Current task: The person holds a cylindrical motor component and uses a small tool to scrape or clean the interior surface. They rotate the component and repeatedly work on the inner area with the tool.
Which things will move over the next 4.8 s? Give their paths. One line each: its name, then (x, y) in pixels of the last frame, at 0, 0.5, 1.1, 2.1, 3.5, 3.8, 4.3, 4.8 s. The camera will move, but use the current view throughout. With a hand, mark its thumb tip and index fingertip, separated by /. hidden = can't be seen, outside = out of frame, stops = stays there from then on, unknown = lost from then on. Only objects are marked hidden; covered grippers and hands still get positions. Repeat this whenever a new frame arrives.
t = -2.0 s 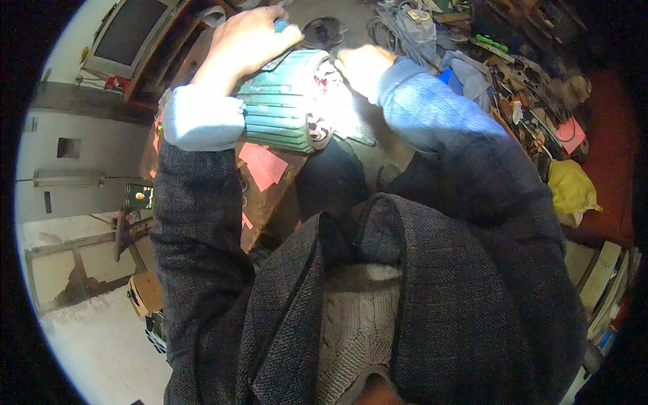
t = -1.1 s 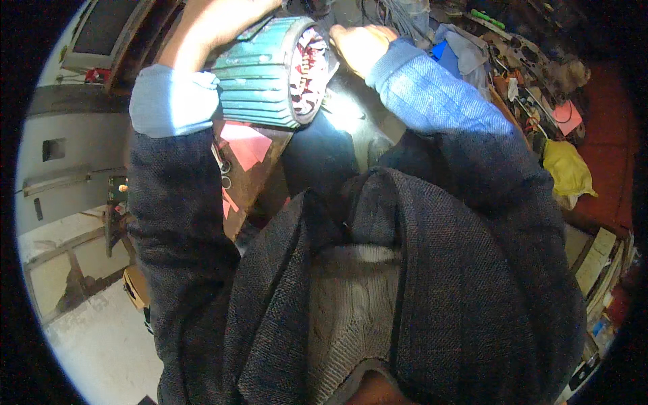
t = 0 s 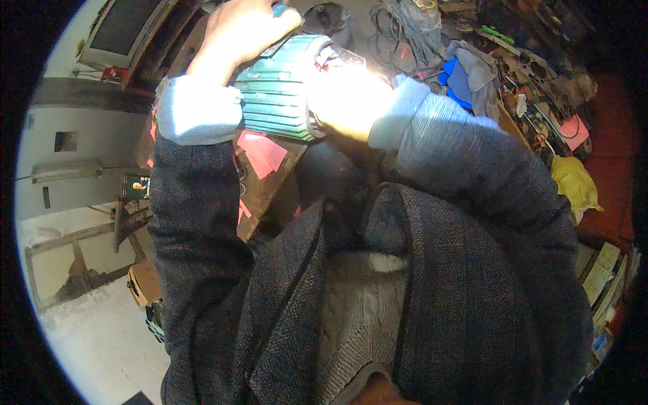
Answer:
green ribbed motor stator housing: (281, 86) (286, 87) (287, 84) (282, 82) (265, 89) (262, 95) (257, 103) (259, 95)
small flat metal scraper blade: hidden (373, 47) (345, 53) (367, 66) (393, 61) (444, 136) (448, 126) (449, 126)
left hand: (295, 15)/(277, 5) (289, 20)/outside (289, 19)/(279, 0) outside (196, 69)/(208, 64) (192, 84)/(207, 78) (185, 95)/(201, 90) (194, 105)/(206, 95)
right hand: (317, 110)/(313, 101) (374, 49)/(373, 63) (338, 67)/(342, 65) (373, 76)/(377, 68) (404, 74)/(393, 91) (448, 128)/(441, 137) stops

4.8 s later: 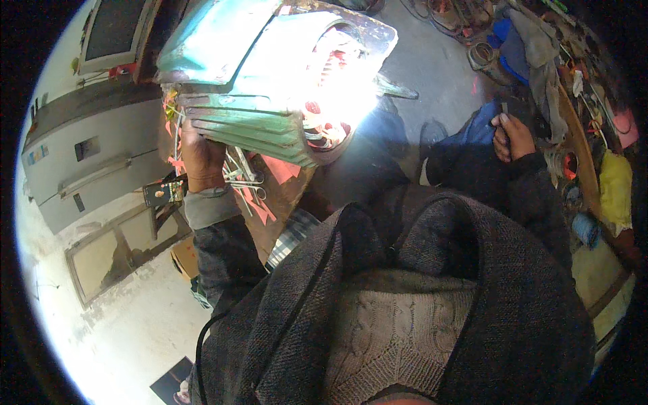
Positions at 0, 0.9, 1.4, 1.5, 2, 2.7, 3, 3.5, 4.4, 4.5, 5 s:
green ribbed motor stator housing: (265, 83) (268, 93) (287, 72) (290, 69) (315, 57) (292, 72) (339, 54) (334, 52) (349, 39) (347, 41) (327, 50)
bunch of white sleeving strips and pink scraps: (238, 170) (238, 170) (238, 170) (238, 170) (238, 170) (238, 170) (238, 170) (238, 170) (181, 180) (181, 178) (182, 171)
left hand: (190, 114)/(202, 98) (199, 124)/(211, 110) (184, 81)/(207, 65) (190, 81)/(213, 65) (229, 94)/(242, 74) (268, 151)/(263, 124) (181, 190)/(166, 186) (168, 185)/(145, 190) (262, 161)/(242, 139) (279, 154)/(257, 126) (256, 147)/(233, 125)
right hand: (502, 113)/(493, 121) (499, 114)/(490, 121) (499, 107)/(491, 105) (496, 106)/(489, 103) (480, 21)/(476, 32) outside outside outside outside (375, 2)/outside outside

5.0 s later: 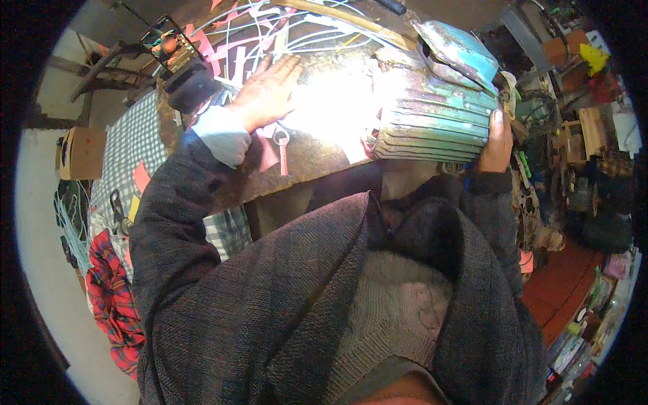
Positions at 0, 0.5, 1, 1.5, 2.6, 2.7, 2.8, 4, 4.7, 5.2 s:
green ribbed motor stator housing: (435, 103) (430, 108) (431, 101) (450, 113) (500, 149) (505, 151) (496, 168) stops
light blue-grey cloth: (491, 193) (491, 193) (491, 193) (491, 193) (488, 184) (490, 188) (492, 193) (567, 254) (554, 203) (540, 157)
bunch of white sleeving strips and pink scraps: (258, 46) (279, 19) (320, 88) (320, 88) (320, 88) (320, 88) (320, 88) hidden hidden hidden
left hand: (295, 98)/(299, 63) (344, 49)/(357, 25) (338, 7)/outside outside (466, 58)/(479, 30) (470, 56)/(484, 31) (478, 55)/(490, 31) (628, 243)/(617, 225) (577, 171)/(569, 163) (614, 131)/(610, 156)
right hand: (497, 113)/(485, 99) (488, 114)/(486, 101) (468, 101)/(473, 93) (461, 91)/(468, 82) (470, 217)/(477, 219) (485, 215)/(489, 217) (494, 218)/(497, 219) unknown

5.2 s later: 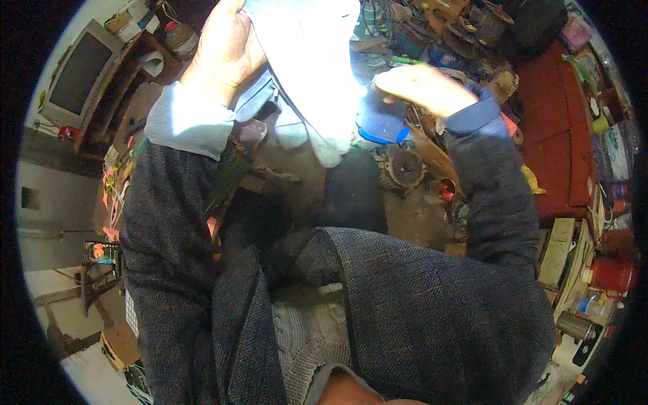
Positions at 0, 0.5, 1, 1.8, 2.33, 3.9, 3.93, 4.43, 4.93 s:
green ribbed motor stator housing: (227, 172) (227, 172) (227, 172) (227, 172) (185, 177) (148, 221) (147, 221) (144, 229) (141, 221)
light blue-grey cloth: (309, 71) (282, 74) (274, 44) (224, 72) (314, 34) (116, 189) (125, 185) (169, 188) (145, 192)
left hand: outside outside outside/(195, 2) (145, 67)/(143, 75) (168, 138)/(170, 113) (121, 262)/(125, 254) (120, 261)/(124, 252) (123, 247)/(110, 240) (139, 245)/(112, 245)
right hand: (383, 77)/(381, 83) (340, 61)/(327, 50) outside outside outside (189, 178)/(172, 170) (201, 187)/(182, 179) (210, 170)/(202, 163) (192, 175)/(188, 167)

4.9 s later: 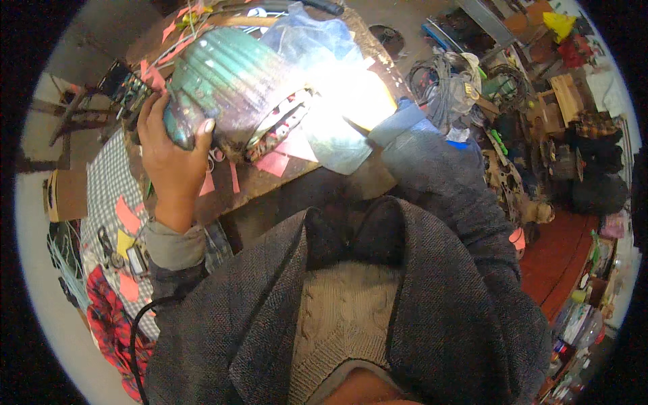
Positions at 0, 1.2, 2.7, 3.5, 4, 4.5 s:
green ribbed motor stator housing: (235, 93) (219, 99) (212, 119) (226, 111) (237, 99) (278, 76)
light blue-grey cloth: (324, 81) (326, 78) (297, 56) (324, 87) (338, 66) (351, 104)
left hand: (206, 119)/(166, 93) (152, 98)/(145, 85) (155, 107)/(145, 91) (152, 151)/(162, 131) (196, 126)/(203, 116) (260, 67)/(257, 44)
right hand: (325, 95)/(322, 82) (276, 51)/(283, 33) (291, 79)/(289, 64) (306, 60)/(304, 42) (286, 49)/(285, 36) (342, 64)/(340, 55)

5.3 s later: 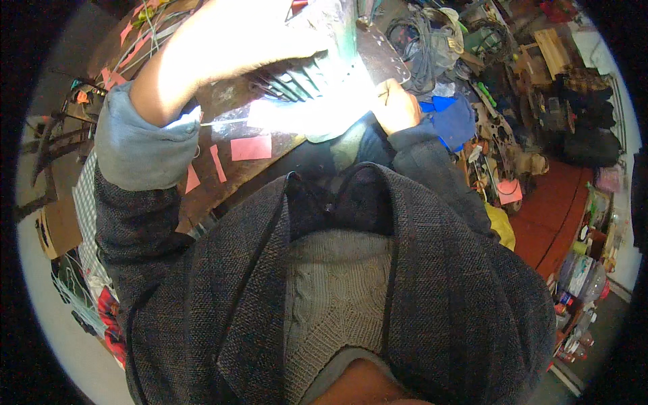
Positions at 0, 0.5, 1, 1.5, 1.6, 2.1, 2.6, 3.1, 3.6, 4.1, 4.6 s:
green ribbed motor stator housing: (309, 56) (322, 20) (318, 25) (327, 20) (318, 19) stops
small flat metal scraper blade: hidden hidden hidden hidden hidden hidden hidden hidden hidden (406, 84) (402, 111)
left hand: (331, 37)/(314, 7) (350, 80)/(372, 48) (311, 97)/(306, 46) (315, 82)/(292, 30) (285, 85)/(267, 33) outside outside outside outside (383, 103)/(419, 69) (386, 106)/(396, 76)
right hand: (368, 97)/(381, 93) (375, 116)/(385, 115) (391, 141)/(394, 135) (388, 141)/(389, 135) (391, 139)/(393, 134) (409, 148)/(412, 146) (413, 173)/(412, 171) (416, 165)/(419, 162) (423, 129)/(422, 127) (413, 106)/(423, 74) (411, 132)/(417, 112)

